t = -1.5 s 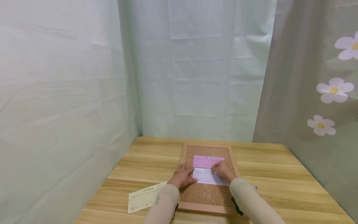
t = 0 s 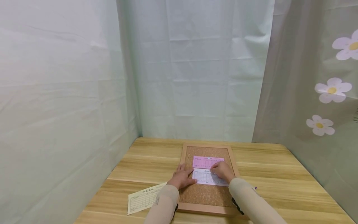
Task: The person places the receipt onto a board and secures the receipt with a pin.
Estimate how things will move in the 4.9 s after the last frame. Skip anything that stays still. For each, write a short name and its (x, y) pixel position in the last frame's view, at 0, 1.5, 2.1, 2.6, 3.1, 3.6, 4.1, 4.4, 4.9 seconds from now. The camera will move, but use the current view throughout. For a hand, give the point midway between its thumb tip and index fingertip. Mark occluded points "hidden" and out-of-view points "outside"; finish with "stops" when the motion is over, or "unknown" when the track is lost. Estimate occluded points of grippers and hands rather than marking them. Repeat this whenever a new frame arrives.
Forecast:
left hand: (189, 176) (187, 177) (184, 178) (176, 172) (170, 169) (165, 171) (159, 170) (155, 170) (147, 172)
right hand: (206, 172) (218, 180) (219, 179) (225, 173) (227, 175) (227, 179) stops

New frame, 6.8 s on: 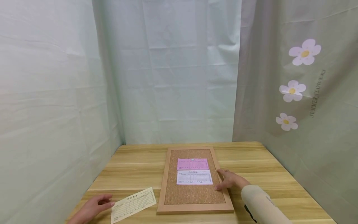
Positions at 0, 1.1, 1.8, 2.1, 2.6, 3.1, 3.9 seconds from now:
yellow paper receipt: (134, 205) (133, 204) (134, 203) (133, 203) (132, 201) (130, 208) (130, 191)
left hand: (106, 201) (108, 206) (109, 206) (109, 206) (109, 207) (107, 205) (106, 191)

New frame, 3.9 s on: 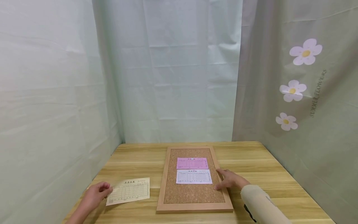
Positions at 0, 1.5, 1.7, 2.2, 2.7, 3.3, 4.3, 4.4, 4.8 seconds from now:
yellow paper receipt: (129, 191) (155, 170) (158, 170) (166, 172) (172, 172) (179, 175) (189, 183) (190, 184) (194, 187)
left hand: (105, 190) (131, 171) (135, 171) (144, 171) (149, 171) (157, 173) (167, 180) (168, 181) (171, 184)

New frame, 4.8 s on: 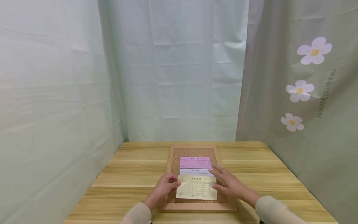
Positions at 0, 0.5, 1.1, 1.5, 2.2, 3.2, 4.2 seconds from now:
left hand: (174, 184) (175, 186) (175, 187) (173, 184) (174, 186) (175, 193) unknown
right hand: (205, 178) (203, 189) (204, 194) (203, 194) unknown

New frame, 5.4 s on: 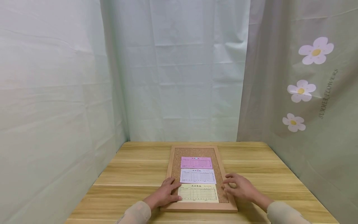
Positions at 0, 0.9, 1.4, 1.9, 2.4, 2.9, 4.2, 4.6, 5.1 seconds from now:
right hand: (218, 186) (230, 172) (234, 174) (235, 178) (235, 183) stops

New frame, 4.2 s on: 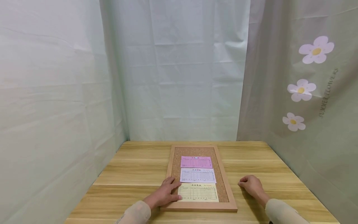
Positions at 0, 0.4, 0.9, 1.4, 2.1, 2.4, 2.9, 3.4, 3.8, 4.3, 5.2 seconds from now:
purple push pin: hidden hidden hidden (237, 179) (230, 172) (229, 172) (226, 172) (220, 171) (212, 173) (206, 177) (199, 180)
right hand: (234, 184) (234, 184) (234, 183) (232, 180) (225, 174) (224, 174) (221, 174) (214, 174) (206, 176) (199, 179) (192, 182)

